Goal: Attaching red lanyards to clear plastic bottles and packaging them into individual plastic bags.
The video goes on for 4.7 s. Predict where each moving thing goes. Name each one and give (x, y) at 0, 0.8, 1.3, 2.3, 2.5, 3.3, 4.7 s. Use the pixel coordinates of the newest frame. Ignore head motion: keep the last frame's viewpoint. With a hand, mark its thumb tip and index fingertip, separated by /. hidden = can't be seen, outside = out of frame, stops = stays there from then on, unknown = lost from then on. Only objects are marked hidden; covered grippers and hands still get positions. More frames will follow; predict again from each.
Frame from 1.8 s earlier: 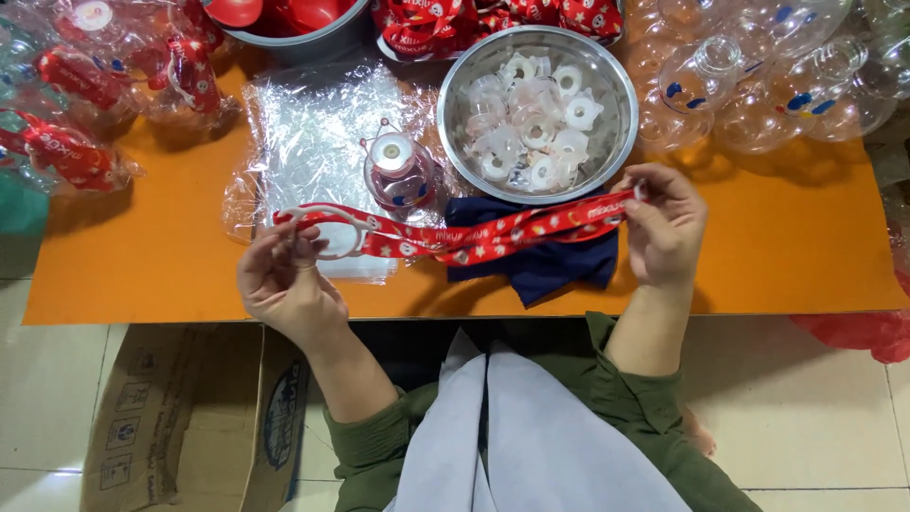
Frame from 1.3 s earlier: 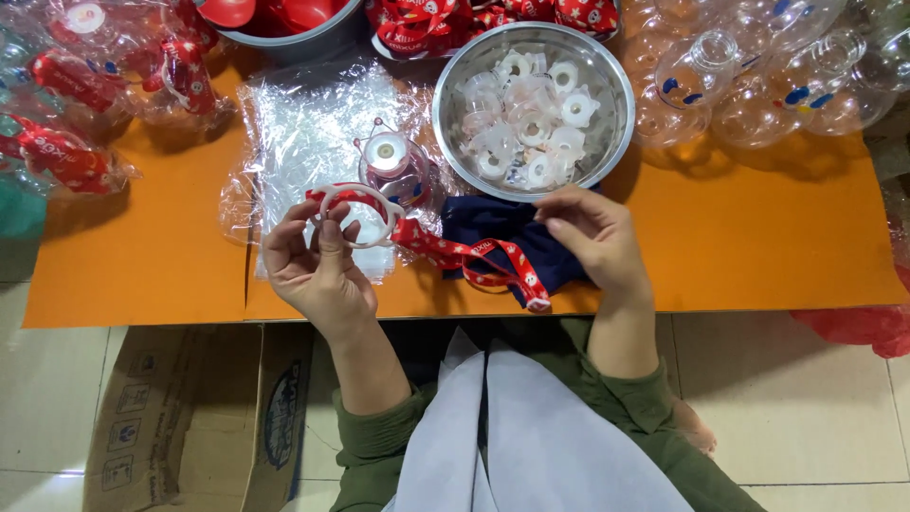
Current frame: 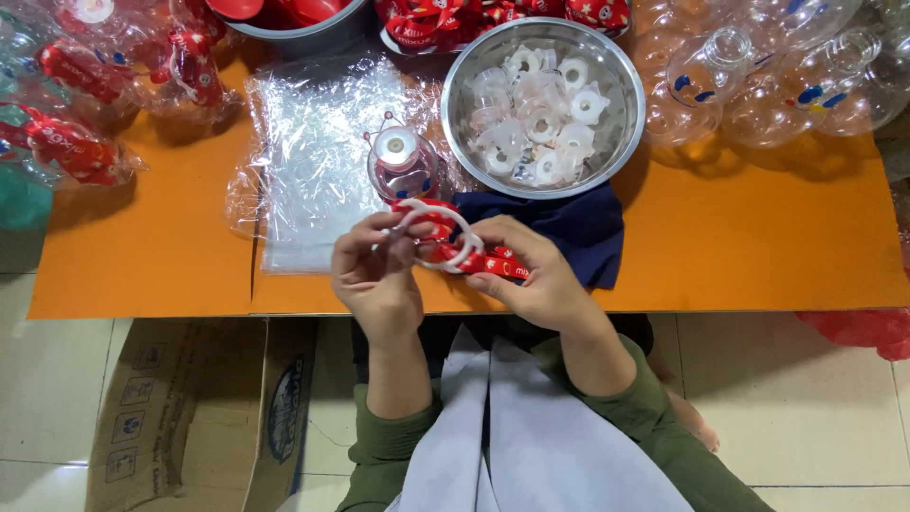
red printed lanyard with white ring: (452, 245) (428, 229) (373, 219) (350, 233) (349, 233) (329, 235) (337, 233)
left hand: (404, 237)/(383, 239) (358, 200)/(393, 176) (246, 201)/(258, 158) (145, 233)/(144, 195) (144, 234)/(144, 199) (127, 251)/(137, 216) (134, 255)/(139, 221)
right hand: (464, 278)/(462, 242) (451, 277)/(456, 276) (480, 262)/(479, 241) (559, 228)/(556, 224) (570, 227)/(548, 226) (551, 229)/(555, 225) (553, 219)/(558, 206)

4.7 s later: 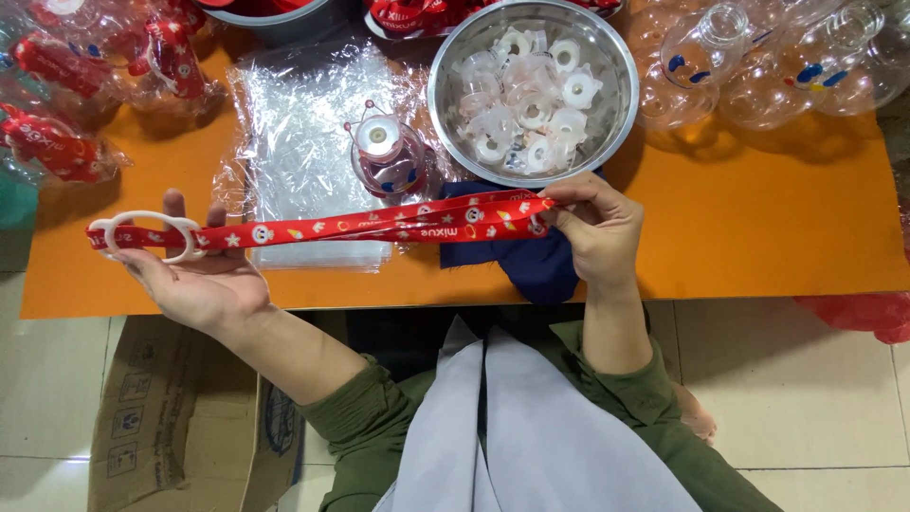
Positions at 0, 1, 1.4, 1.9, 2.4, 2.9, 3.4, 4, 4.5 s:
red printed lanyard with white ring: (327, 228) (339, 221) (345, 220) (349, 240) (390, 256) (360, 236) (335, 251) (460, 243) (474, 202)
left hand: (120, 254)/(125, 219) (131, 253)/(140, 220) (138, 249)/(142, 213) (146, 248)/(149, 209) (238, 219)/(252, 198) (163, 250)/(174, 215) (158, 241)/(174, 205) (431, 204)/(446, 173) (470, 211)/(493, 207)
right hand: (548, 208)/(553, 194) (562, 190)/(567, 186) (571, 190)/(576, 186) (562, 204)/(551, 203) (557, 211)/(547, 178) (564, 210)/(559, 202) (551, 267)/(539, 243) (450, 211)/(444, 210) (473, 146)/(472, 159)

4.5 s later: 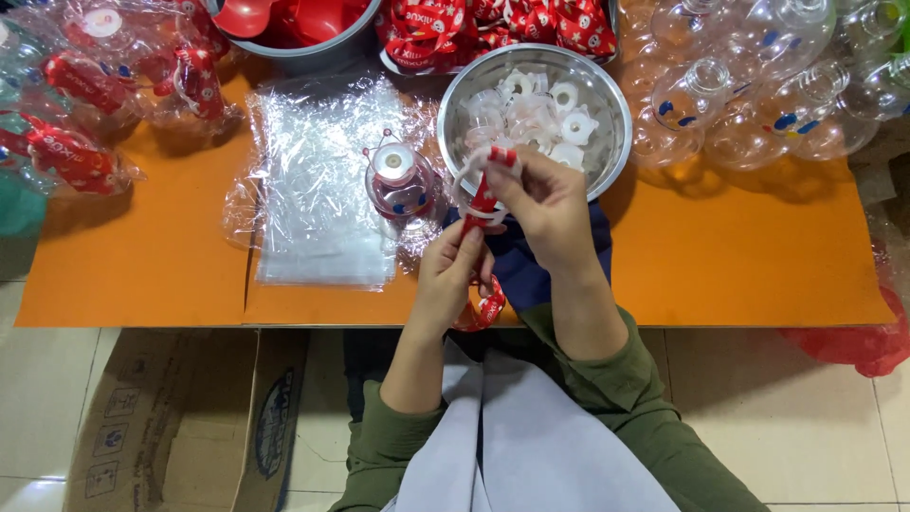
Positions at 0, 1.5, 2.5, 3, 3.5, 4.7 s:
red printed lanyard with white ring: (482, 220) (494, 249) (492, 212) (477, 246) (486, 262) (478, 247)
left hand: (477, 229)/(498, 227) (499, 238)/(480, 186) (491, 224)/(513, 225) (423, 204)/(483, 200) (486, 233)/(518, 230) (472, 220)/(490, 206)
right hand: (486, 169)/(484, 181) (496, 191)/(501, 175) (508, 144)/(521, 137) (493, 237)/(487, 245) (504, 224)/(499, 214) (498, 251)/(485, 246)

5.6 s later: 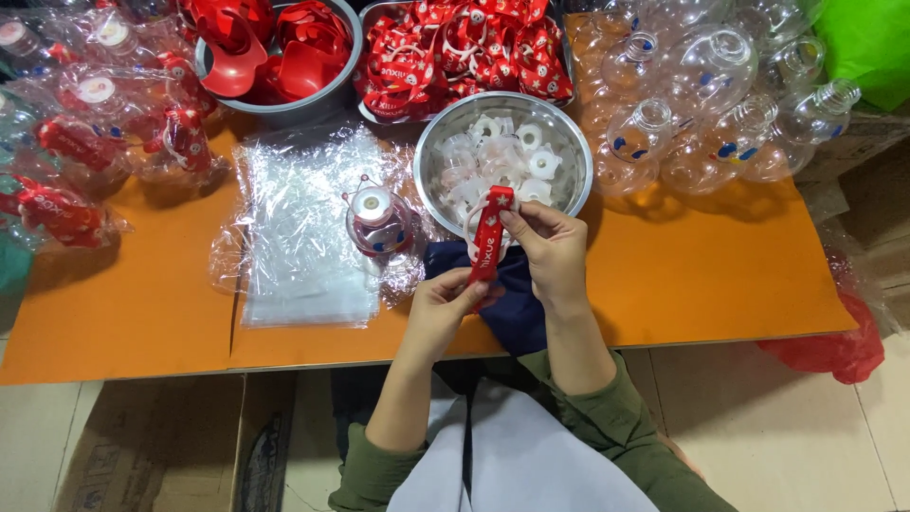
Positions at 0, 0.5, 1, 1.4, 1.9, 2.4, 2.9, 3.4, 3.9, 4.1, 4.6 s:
red printed lanyard with white ring: (489, 239) (487, 248) (460, 286) (462, 290) (456, 300) (458, 313) stops
clear snowman bottle with red cape and crown cap: (380, 222) (380, 222) (380, 222) (380, 222) (380, 222) (378, 229) (392, 231) (416, 236) (382, 227) stops
clear plastic bag: hidden hidden hidden hidden hidden hidden (302, 235) (208, 240) (181, 301) (186, 289) (383, 331)
left hand: (490, 286)/(492, 272) (490, 297)/(480, 278) (471, 328)/(443, 307) (452, 312)/(458, 304) (386, 299)/(390, 297) (350, 268)/(338, 250) (368, 273)/(350, 260) (281, 290)/(280, 286) (266, 323)/(264, 310) (267, 321)/(269, 322) (332, 391)/(348, 402)
right hand: (498, 207)/(500, 207) (492, 215)/(497, 215) (460, 264)/(465, 258) (470, 268)/(481, 257) (452, 286)/(455, 272) (358, 275)/(394, 195) (387, 260)/(422, 193) (411, 266)/(447, 200) (365, 259)/(400, 190) (372, 266)/(407, 190) (514, 283)/(466, 240)

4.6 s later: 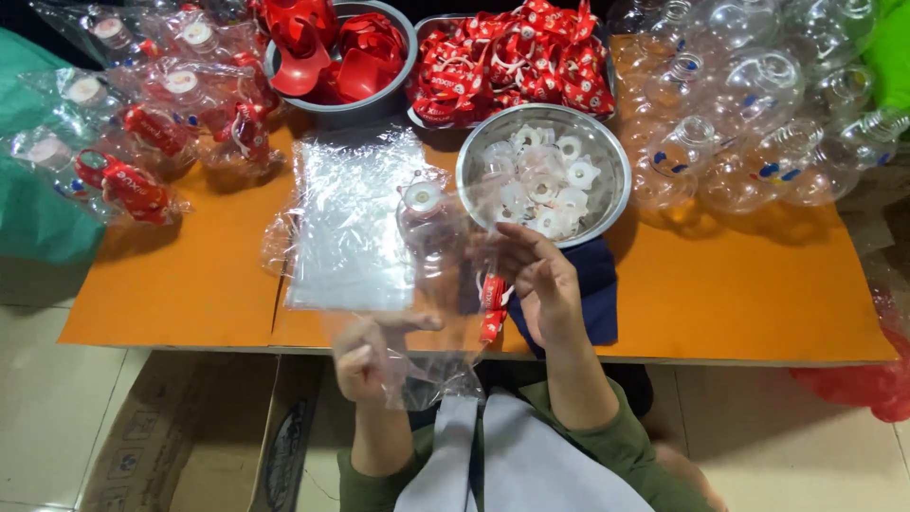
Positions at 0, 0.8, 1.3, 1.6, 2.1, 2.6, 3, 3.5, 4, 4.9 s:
clear plastic bag: (419, 306) (482, 294) (477, 293) (479, 294) (456, 273) (393, 255) (397, 266) (401, 267) (387, 264) (363, 278)
left hand: (369, 355)/(382, 369) (390, 287)/(408, 288) (387, 284)/(404, 273) (385, 289)/(390, 266) (545, 362)/(508, 257) (456, 296)/(471, 266) (461, 297)/(476, 272) (446, 291)/(461, 260) (423, 286)/(440, 263) (398, 290)/(408, 262)
right hand: (550, 265)/(504, 226) (580, 247)/(618, 225) (566, 260)/(580, 230) (572, 253)/(584, 236) (575, 253)/(599, 244) (533, 273)/(533, 236) (516, 273)/(518, 245) (496, 270)/(504, 261) (509, 269)/(500, 265) (531, 264)/(527, 267)

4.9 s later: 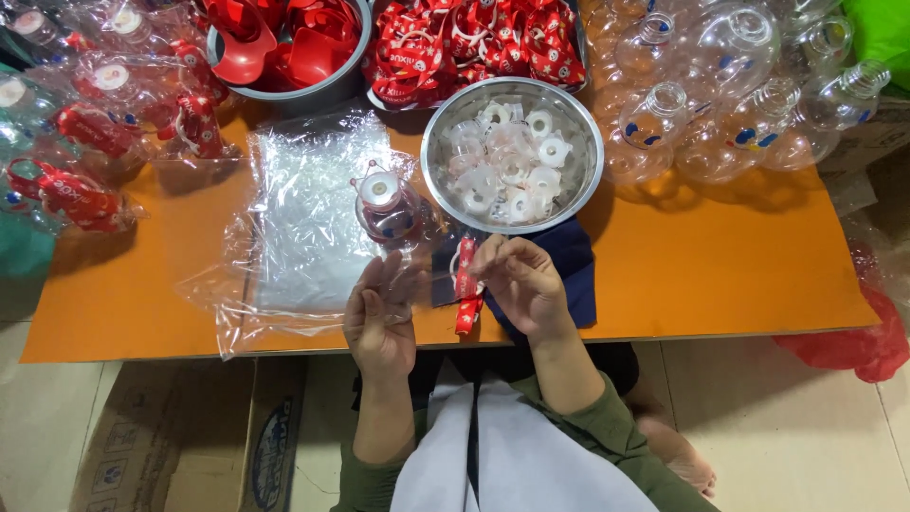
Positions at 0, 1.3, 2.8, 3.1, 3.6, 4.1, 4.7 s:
clear snowman bottle with red cape and crown cap: (387, 208) (387, 208) (411, 212) (414, 218) (512, 228) (483, 246) (482, 235)
clear plastic bag: (327, 284) (354, 256) (270, 248) (271, 247) (335, 244) (350, 246) (348, 246)
left hand: (367, 293)/(376, 263) (438, 323)/(389, 300) (288, 301)/(286, 268) (300, 294)/(301, 259) (377, 271)/(378, 230) (418, 279)/(429, 247) (417, 288)/(399, 244)
right hand: (504, 258)/(501, 260) (400, 250)/(401, 247) (408, 257)/(401, 178) (411, 261)/(401, 187) (519, 243)/(572, 165) (503, 252)/(537, 189) (494, 243)/(536, 192)

